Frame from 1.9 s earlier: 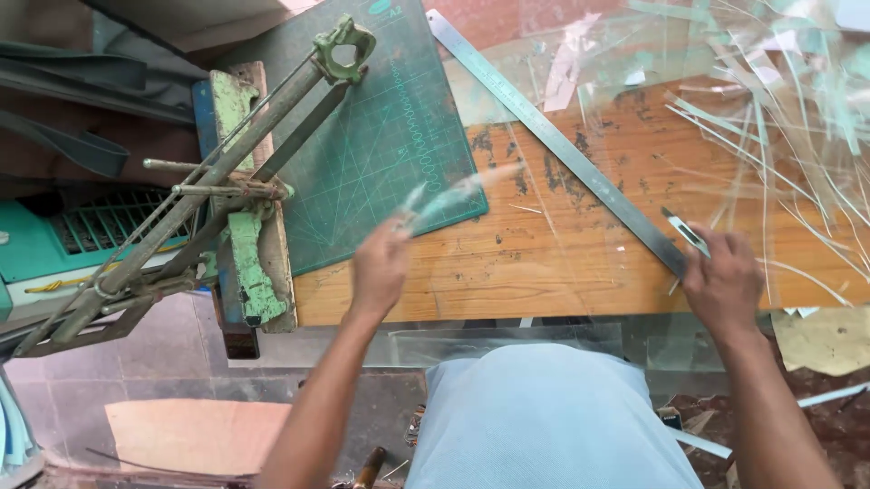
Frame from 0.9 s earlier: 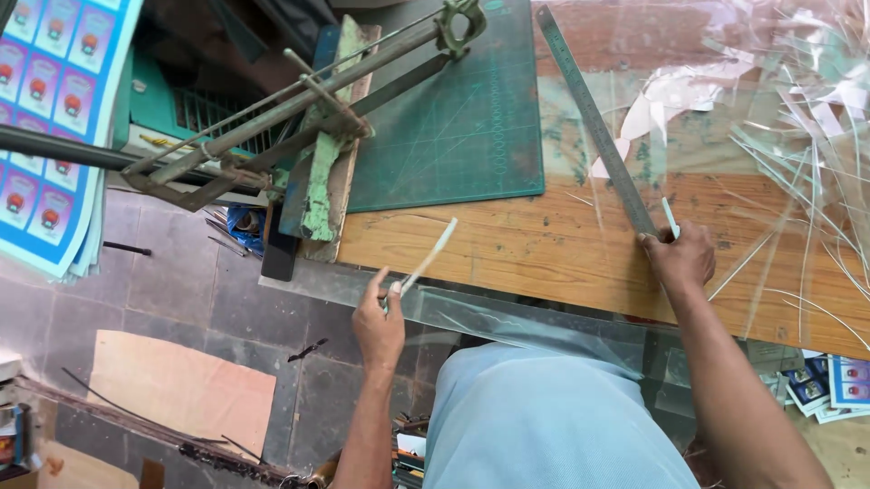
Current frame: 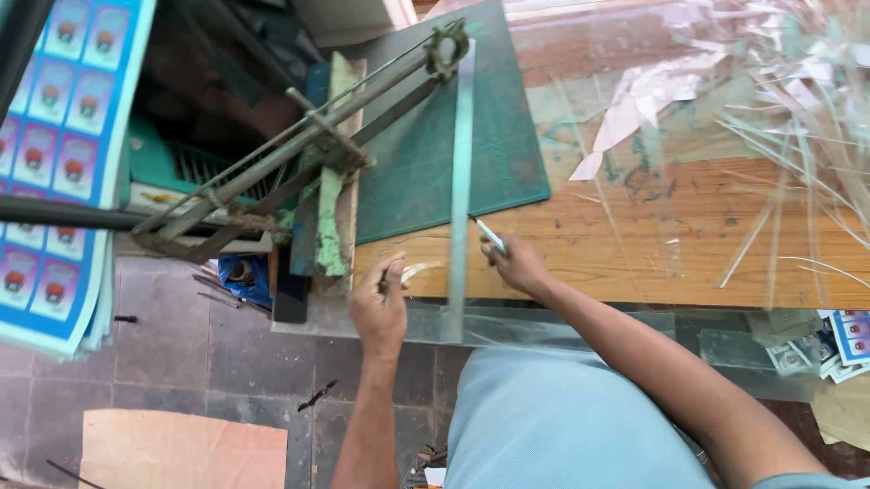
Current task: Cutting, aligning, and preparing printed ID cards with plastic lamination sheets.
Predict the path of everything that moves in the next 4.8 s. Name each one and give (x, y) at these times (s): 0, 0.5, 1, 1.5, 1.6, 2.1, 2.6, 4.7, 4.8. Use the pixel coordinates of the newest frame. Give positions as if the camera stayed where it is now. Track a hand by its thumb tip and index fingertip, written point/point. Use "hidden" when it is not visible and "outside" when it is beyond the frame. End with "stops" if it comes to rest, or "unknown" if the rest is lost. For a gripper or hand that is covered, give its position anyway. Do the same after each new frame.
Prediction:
steel ruler: (461, 190) (446, 158) stops
white utility knife: (492, 238) (686, 141) (614, 131) (631, 118) (634, 117) (713, 173) (745, 184) stops
thin translucent plastic strips: (405, 274) (544, 189) (540, 168) (536, 150) (536, 151) (668, 156) outside hidden hidden
left hand: (400, 264)/(400, 256) (559, 161)/(554, 150) (604, 128)/(605, 100) (630, 146)/(635, 108) (632, 136)/(629, 121) (653, 159)/(658, 152) outside (543, 120)/(534, 79) (545, 114)/(536, 77)
right hand: (488, 249)/(492, 241) (686, 149)/(684, 140) (631, 136)/(620, 128) (637, 126)/(631, 115) (639, 124)/(636, 115) (711, 175)/(716, 160) outside/(841, 130) (782, 191)/(779, 174) (743, 208)/(746, 187)

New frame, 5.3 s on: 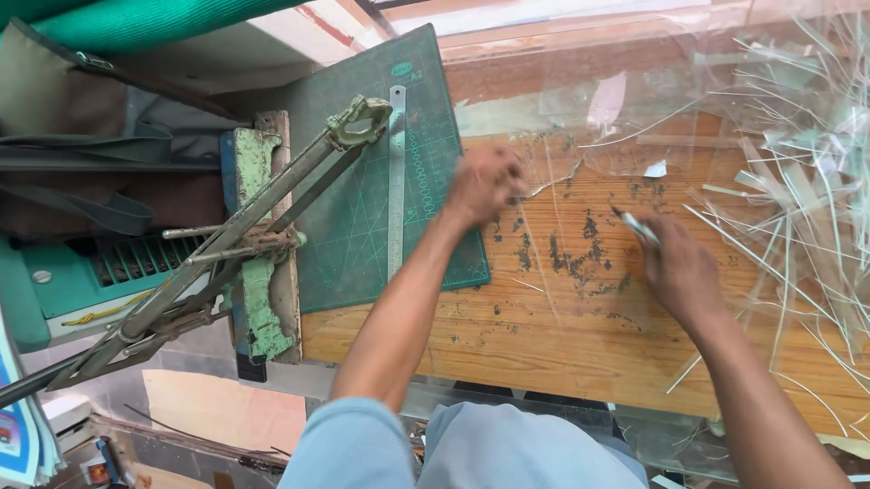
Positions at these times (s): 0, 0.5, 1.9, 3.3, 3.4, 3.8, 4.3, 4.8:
white utility knife: (642, 230) (565, 167) (602, 212) (585, 274) (592, 273) (600, 263) (582, 260) (569, 279)
narrow clear plastic offcut: hidden (492, 163) (531, 306) hidden hidden hidden (493, 246) (526, 281)
left hand: (524, 191)/(520, 181) (475, 147)/(467, 149) (533, 310)/(524, 298) (558, 238)/(561, 234) (566, 238)/(569, 233) (568, 238)/(571, 233) (502, 159)/(494, 159) (520, 272)/(531, 247)
right hand: (647, 239)/(647, 221) (583, 173)/(570, 160) (603, 216)/(596, 195) (596, 272)/(581, 253) (597, 273)/(580, 254) (596, 273)/(582, 255) (587, 266)/(575, 248) (588, 284)/(569, 264)

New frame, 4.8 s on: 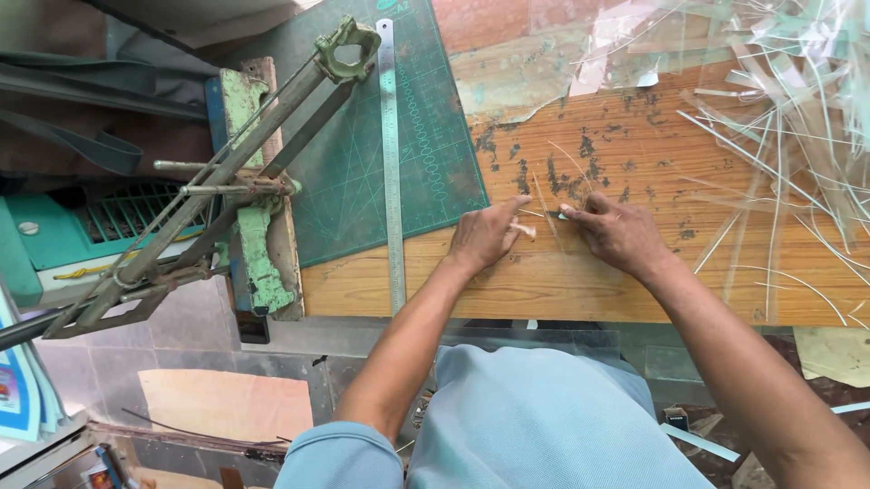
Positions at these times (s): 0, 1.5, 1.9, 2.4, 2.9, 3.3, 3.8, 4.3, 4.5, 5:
white utility knife: (563, 215) (608, 197) (595, 215) (586, 331) (773, 305) outside outside outside outside outside
narrow clear plastic offcut: (522, 228) (561, 331) (416, 272) (579, 254) (838, 147) hidden hidden hidden hidden hidden
left hand: (515, 220)/(525, 194) (547, 325)/(547, 314) (429, 280)/(423, 287) (586, 273)/(589, 262) (829, 160)/(813, 154) outside outside outside outside outside
right hand: (581, 227)/(562, 209) (587, 208)/(609, 199) (581, 225)/(590, 219) (570, 339)/(567, 333) (748, 298)/(740, 297) outside outside outside outside outside

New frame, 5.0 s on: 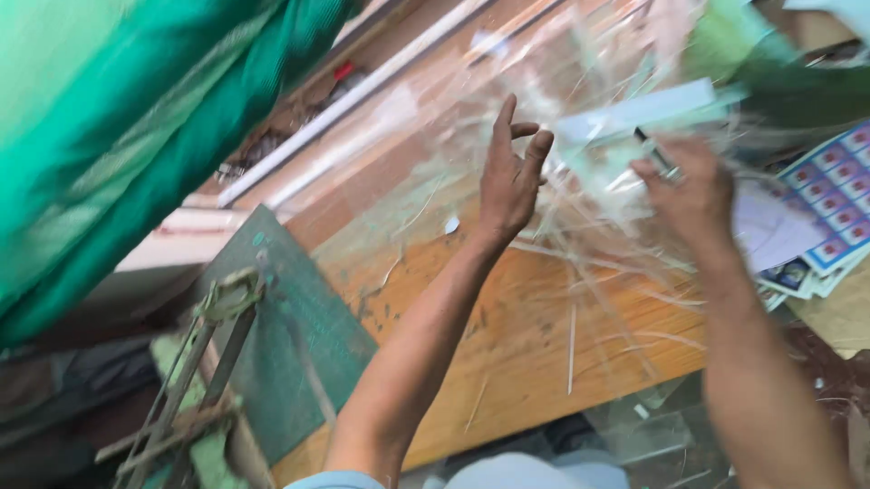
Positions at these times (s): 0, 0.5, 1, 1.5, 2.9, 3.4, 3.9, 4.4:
white utility knife: (661, 160) (701, 194) (506, 366) (516, 348) (576, 280) (496, 371) (513, 403) (576, 297)
left hand: (551, 136)/(509, 92) (476, 381)/(457, 348) (489, 408)/(466, 383) (491, 412)/(468, 384) (483, 415)/(463, 381) (479, 421)/(463, 384) (480, 412)/(457, 376) (463, 375)/(441, 348)
right hand: (641, 169)/(655, 145) (680, 206)/(672, 196) (509, 376)/(513, 359) (513, 369)/(515, 342) (577, 300)/(577, 278) (504, 383)/(507, 365) (525, 404)/(519, 392) (572, 313)/(578, 297)

